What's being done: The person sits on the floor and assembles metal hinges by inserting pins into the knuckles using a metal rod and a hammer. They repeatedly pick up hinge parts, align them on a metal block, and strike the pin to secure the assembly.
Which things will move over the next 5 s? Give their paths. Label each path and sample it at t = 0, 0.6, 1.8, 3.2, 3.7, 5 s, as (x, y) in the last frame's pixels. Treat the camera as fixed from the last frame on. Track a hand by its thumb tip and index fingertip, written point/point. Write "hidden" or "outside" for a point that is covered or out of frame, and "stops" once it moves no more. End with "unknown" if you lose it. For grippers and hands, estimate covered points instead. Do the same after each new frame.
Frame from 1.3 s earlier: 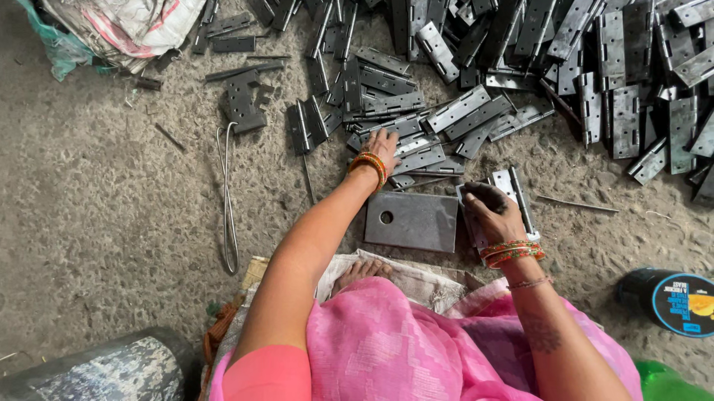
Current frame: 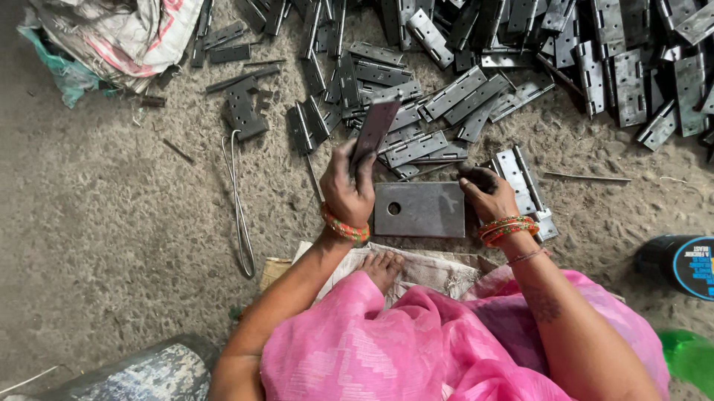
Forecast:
steel butt hinge: (375, 130) (400, 190) (432, 200) (408, 202) (380, 187) (432, 187)
left hand: (369, 161)/(361, 149) (396, 212)/(390, 200) (418, 216)/(419, 216) (405, 213)/(398, 202) (379, 201)/(369, 193) (425, 223)/(412, 199)
right hand: (462, 182)/(462, 171) (437, 206)/(438, 198) (438, 197)/(436, 191) (455, 187)/(452, 177) (448, 192)/(445, 182) (454, 179)/(433, 174)

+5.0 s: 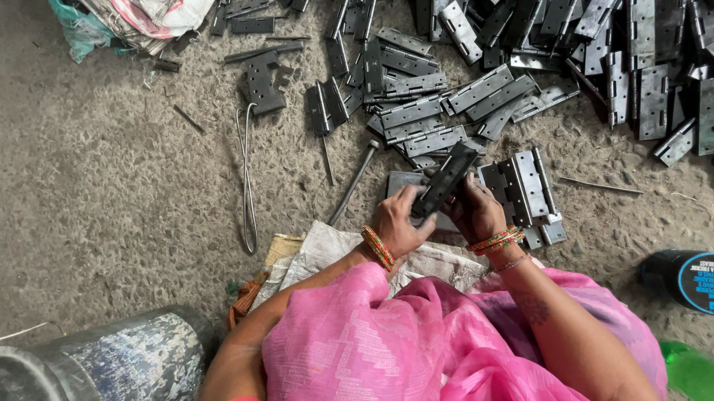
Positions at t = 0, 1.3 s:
steel butt hinge: (444, 180) (486, 187)
left hand: (433, 215)/(423, 190) (480, 218)/(470, 199)
right hand: (466, 175)/(446, 169) (500, 177)/(491, 191)

